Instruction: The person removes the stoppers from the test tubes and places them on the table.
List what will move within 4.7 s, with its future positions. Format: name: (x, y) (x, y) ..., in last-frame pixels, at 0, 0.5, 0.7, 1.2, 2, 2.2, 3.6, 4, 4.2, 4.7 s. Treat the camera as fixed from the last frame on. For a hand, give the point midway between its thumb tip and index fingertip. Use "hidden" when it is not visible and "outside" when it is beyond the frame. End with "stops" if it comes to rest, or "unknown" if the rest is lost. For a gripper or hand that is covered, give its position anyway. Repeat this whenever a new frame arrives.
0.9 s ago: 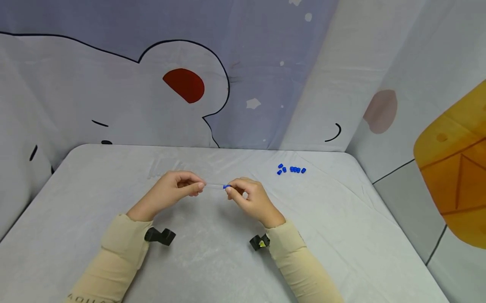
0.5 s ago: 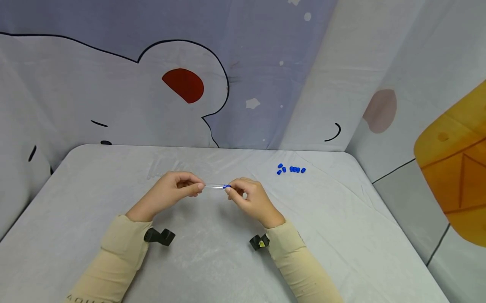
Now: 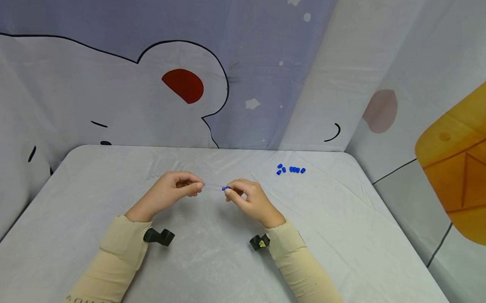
clear test tube: (211, 185) (211, 187) (210, 187) (210, 186) (210, 188) (211, 188) (211, 184) (210, 183) (206, 180) (187, 161)
blue stopper: (226, 189) (226, 187) (226, 188) (226, 188) (225, 190) (225, 190) (226, 185) (228, 184) (230, 183) (243, 176)
left hand: (202, 186) (202, 186) (201, 187) (201, 187) (201, 187) (201, 187) (201, 186) (199, 184) (197, 181) (179, 164)
right hand: (223, 193) (223, 192) (223, 192) (223, 192) (223, 194) (223, 194) (225, 185) (226, 184) (227, 182) (238, 174)

